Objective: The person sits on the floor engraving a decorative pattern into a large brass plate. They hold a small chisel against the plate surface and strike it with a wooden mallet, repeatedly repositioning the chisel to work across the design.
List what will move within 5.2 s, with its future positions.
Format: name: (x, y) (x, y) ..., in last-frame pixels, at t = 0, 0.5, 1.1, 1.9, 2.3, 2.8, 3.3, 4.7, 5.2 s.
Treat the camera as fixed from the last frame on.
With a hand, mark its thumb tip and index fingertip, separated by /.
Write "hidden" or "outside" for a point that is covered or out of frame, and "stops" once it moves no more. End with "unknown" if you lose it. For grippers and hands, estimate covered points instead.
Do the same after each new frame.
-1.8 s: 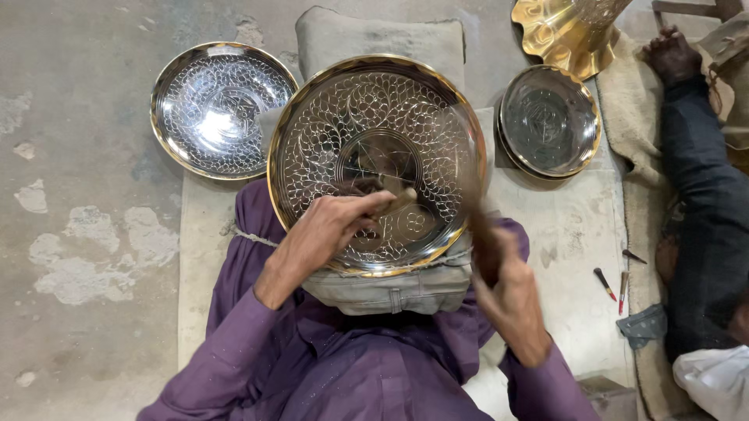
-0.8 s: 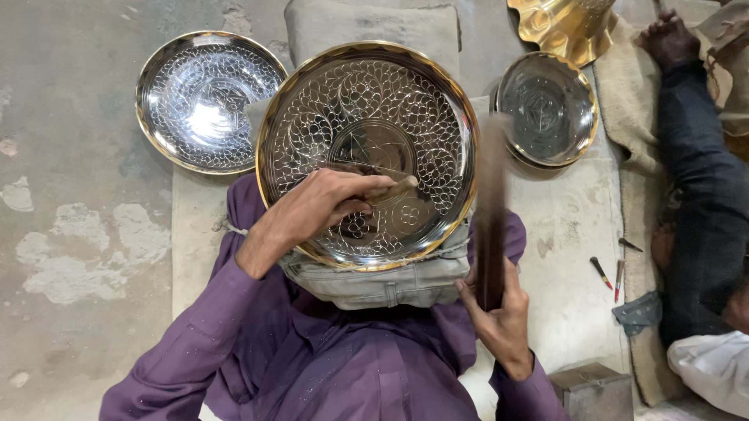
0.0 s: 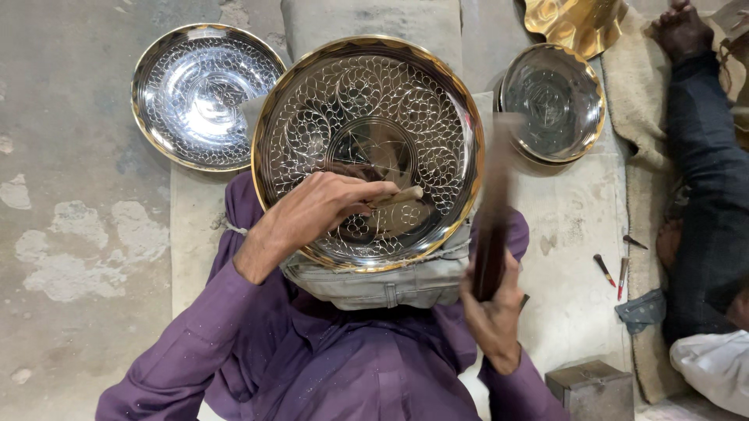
small engraving chisel: (398, 198) (396, 194) (376, 187) (344, 178) (327, 191) (321, 192) (360, 187) (361, 180) (380, 178)
long wooden mallet stick: (495, 208) (513, 182) (430, 183) (387, 116) (377, 158) (372, 150) (411, 163) (484, 240) (480, 195)
left hand: (364, 211)/(394, 181) (358, 208)/(391, 176) (362, 209)/(372, 169) (347, 204)/(335, 168) (345, 204)/(324, 179) (345, 204)/(321, 187) (356, 208)/(360, 175) (351, 205)/(360, 169) (363, 211)/(378, 170)
right hand: (471, 269)/(500, 236) (473, 254)/(495, 226) (484, 243)/(480, 206) (474, 162)/(453, 101) (452, 158)/(416, 133) (446, 156)/(411, 133) (485, 205)/(462, 157) (458, 307)/(496, 268) (473, 255)/(499, 214)

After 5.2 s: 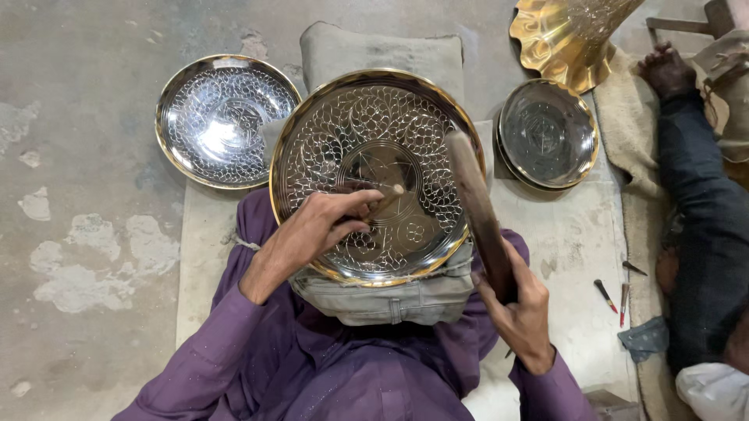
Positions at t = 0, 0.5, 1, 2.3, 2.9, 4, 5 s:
small engraving chisel: (385, 199) (388, 208) (381, 200) (341, 206) (327, 220) (347, 213) (393, 224)
long wooden mallet stick: (481, 218) (512, 191) (480, 178) (405, 134) (374, 171) (417, 181) (483, 242)
left hand: (368, 231)/(383, 192) (365, 232)/(385, 195) (362, 230)/(376, 192) (348, 230)/(333, 198) (350, 231)/(324, 217) (358, 235)/(345, 205) (369, 248)/(389, 214)
right hand: (475, 277)/(500, 236) (497, 252)/(529, 209) (486, 234)/(509, 184) (480, 193)/(465, 131) (462, 199)/(426, 146) (479, 180)/(438, 152) (481, 285)/(498, 236)

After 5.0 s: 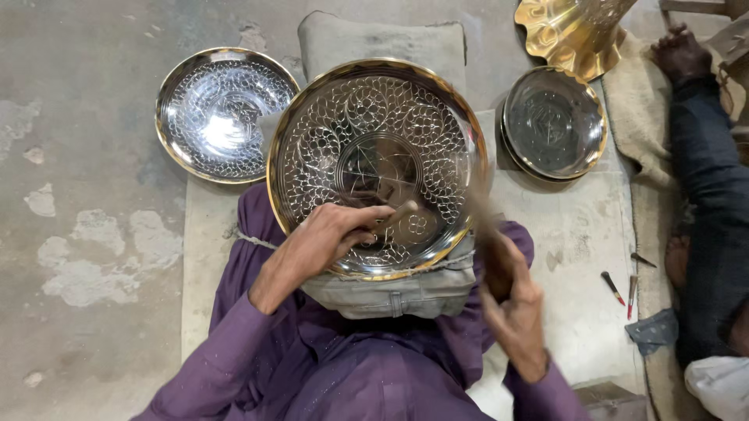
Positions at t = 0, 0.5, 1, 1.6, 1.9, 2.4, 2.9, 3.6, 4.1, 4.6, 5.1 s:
small engraving chisel: (396, 216) (404, 240) (360, 194) (358, 198) (351, 198) (337, 208) (236, 261) (224, 231) (383, 212) (398, 239) (401, 244)
long wooden mallet stick: (487, 234) (486, 295) (472, 241) (436, 155) (425, 139) (400, 151) (449, 248) (456, 193) (494, 279) (459, 271) (478, 288)
left hand: (372, 241)/(391, 207) (370, 245)/(398, 230) (359, 224)/(359, 186) (356, 225)/(352, 189) (352, 225)/(345, 189) (351, 227)/(334, 203) (257, 278)/(235, 258) (252, 255)/(218, 220) (367, 236)/(388, 202) (368, 246)/(401, 227) (366, 248)/(398, 230)
right hand: (485, 278)/(502, 228) (448, 324)/(472, 305) (478, 294)/(496, 250) (495, 202)/(483, 143) (477, 204)/(467, 142) (471, 196)/(442, 141) (481, 246)/(445, 224) (492, 245)/(490, 201) (466, 303)/(483, 284) (437, 324)/(464, 289) (436, 328)/(465, 309)

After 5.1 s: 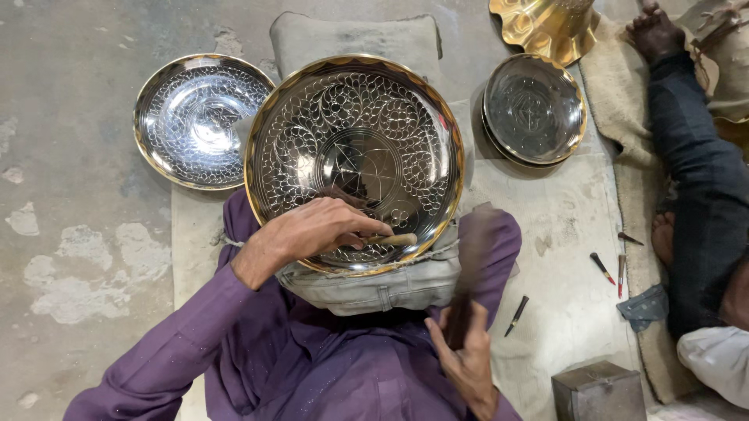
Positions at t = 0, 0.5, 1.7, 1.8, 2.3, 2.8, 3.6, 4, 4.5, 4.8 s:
small engraving chisel: (391, 240) (369, 208) (329, 207) (332, 209) (362, 215) (388, 228) (333, 206) (333, 207) (327, 213) (322, 217)
long wooden mallet stick: (470, 278) (447, 255) (366, 147) (407, 181) (411, 196) (455, 246) (453, 225) (413, 160) (378, 152) (372, 145)
left hand: (357, 246)/(387, 226) (354, 233)/(364, 199) (345, 230)/(325, 198) (344, 230)/(326, 198) (354, 237)/(355, 199) (357, 246)/(383, 212) (344, 232)/(330, 196) (341, 232)/(326, 199) (339, 237)/(322, 202) (337, 237)/(316, 207)
right hand: (432, 320)/(459, 300) (440, 309)/(461, 267) (450, 182)/(423, 132) (471, 187)/(421, 156) (471, 235)/(451, 182) (484, 299)/(490, 252) (471, 278)/(480, 230) (469, 211)/(459, 156) (459, 177)/(431, 128) (450, 188)/(420, 132)

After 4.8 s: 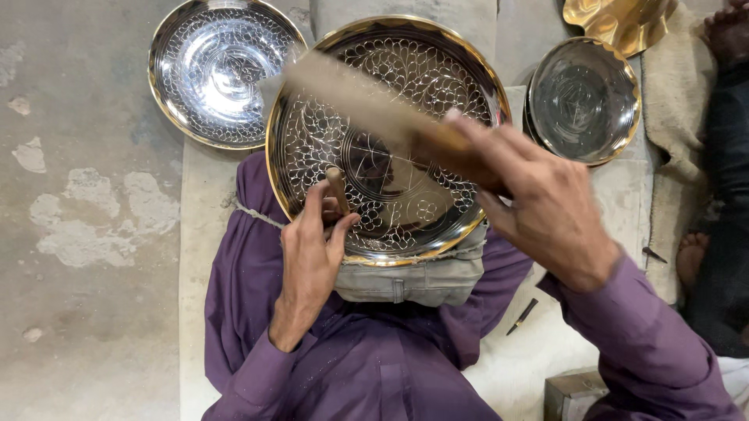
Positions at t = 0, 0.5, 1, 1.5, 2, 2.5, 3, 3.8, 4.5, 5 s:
small engraving chisel: (338, 192) (349, 189) (410, 227) (409, 237) (398, 212) (349, 188) (339, 197) (372, 198) (408, 226) (340, 193)
long wooden mallet stick: (404, 124) (452, 146) (488, 251) (479, 281) (456, 250) (479, 198) (399, 134) (454, 181) (470, 250) (509, 243)
left hand: (351, 215)/(333, 180) (359, 209)/(352, 173) (375, 234)/(412, 213) (375, 233)/(405, 224) (368, 224)/(399, 194) (360, 213)/(347, 177) (357, 216)/(336, 188) (367, 221)/(367, 183) (369, 239)/(406, 211) (351, 223)/(336, 180)
right hand: (481, 182)/(460, 117) (501, 224)/(512, 182) (449, 308)/(476, 281) (441, 320)/(465, 301) (447, 311)/(468, 287) (492, 261)/(512, 219) (477, 183)/(459, 119) (521, 209)/(485, 157) (494, 310)/(501, 261) (496, 296)/(523, 255)

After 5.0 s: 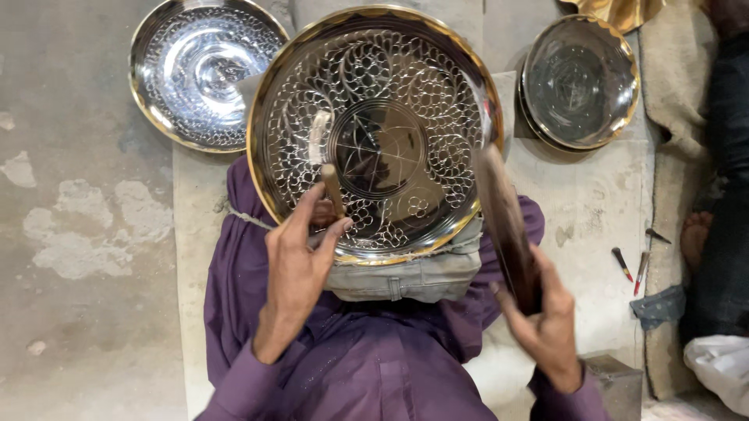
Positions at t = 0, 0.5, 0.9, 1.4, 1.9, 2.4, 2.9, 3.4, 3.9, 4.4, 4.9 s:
small engraving chisel: (334, 191) (324, 200) (324, 202) (321, 202) (394, 200) (407, 223) (405, 217) (386, 195) (340, 193) (334, 195) (345, 195)
long wooden mallet stick: (508, 232) (392, 163) (366, 140) (389, 146) (501, 172) (512, 255) (496, 263) (447, 189) (423, 125) (330, 101) (377, 152)
left hand: (346, 221)/(328, 178) (345, 218)/(318, 190) (347, 217)/(321, 200) (348, 217)/(313, 196) (375, 223)/(394, 184) (376, 234)/(413, 211) (368, 226)/(404, 198) (371, 219)/(381, 181) (356, 213)/(340, 181) (356, 214)/(332, 193) (362, 218)/(343, 185)
right hand: (497, 286)/(522, 244) (485, 203)/(466, 149) (449, 168)/(406, 115) (452, 159)/(411, 122) (477, 263)/(528, 212) (464, 299)/(489, 287) (461, 301)/(484, 279) (470, 260)/(481, 224) (476, 205)/(485, 144) (464, 166)/(436, 85) (476, 165)/(436, 127)

